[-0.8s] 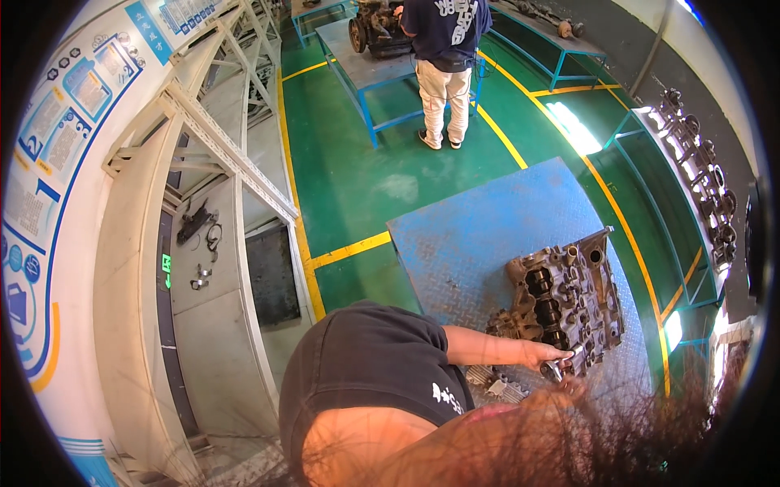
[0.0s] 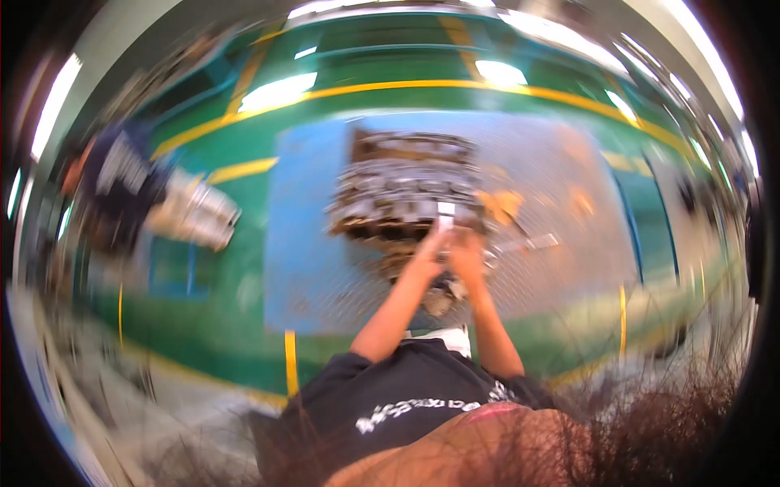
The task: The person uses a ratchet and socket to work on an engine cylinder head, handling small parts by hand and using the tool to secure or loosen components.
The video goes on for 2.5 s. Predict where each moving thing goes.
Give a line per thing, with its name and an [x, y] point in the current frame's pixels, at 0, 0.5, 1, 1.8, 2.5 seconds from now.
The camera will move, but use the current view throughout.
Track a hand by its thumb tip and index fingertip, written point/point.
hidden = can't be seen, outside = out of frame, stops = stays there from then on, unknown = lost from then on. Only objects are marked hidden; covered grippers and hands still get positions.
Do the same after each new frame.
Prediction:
ratchet wrench with dark grip and chrome socket: [453, 241] [467, 240] [444, 248] [406, 240] [453, 301]
left hand: [422, 224]/[441, 227] [417, 222]/[431, 229] [428, 231]/[436, 230] [434, 227]/[446, 229] [427, 265]/[435, 280]
right hand: [427, 245]/[429, 236] [457, 224]/[461, 225] [466, 223]/[462, 230] [408, 245]/[409, 230] [451, 290]/[444, 289]

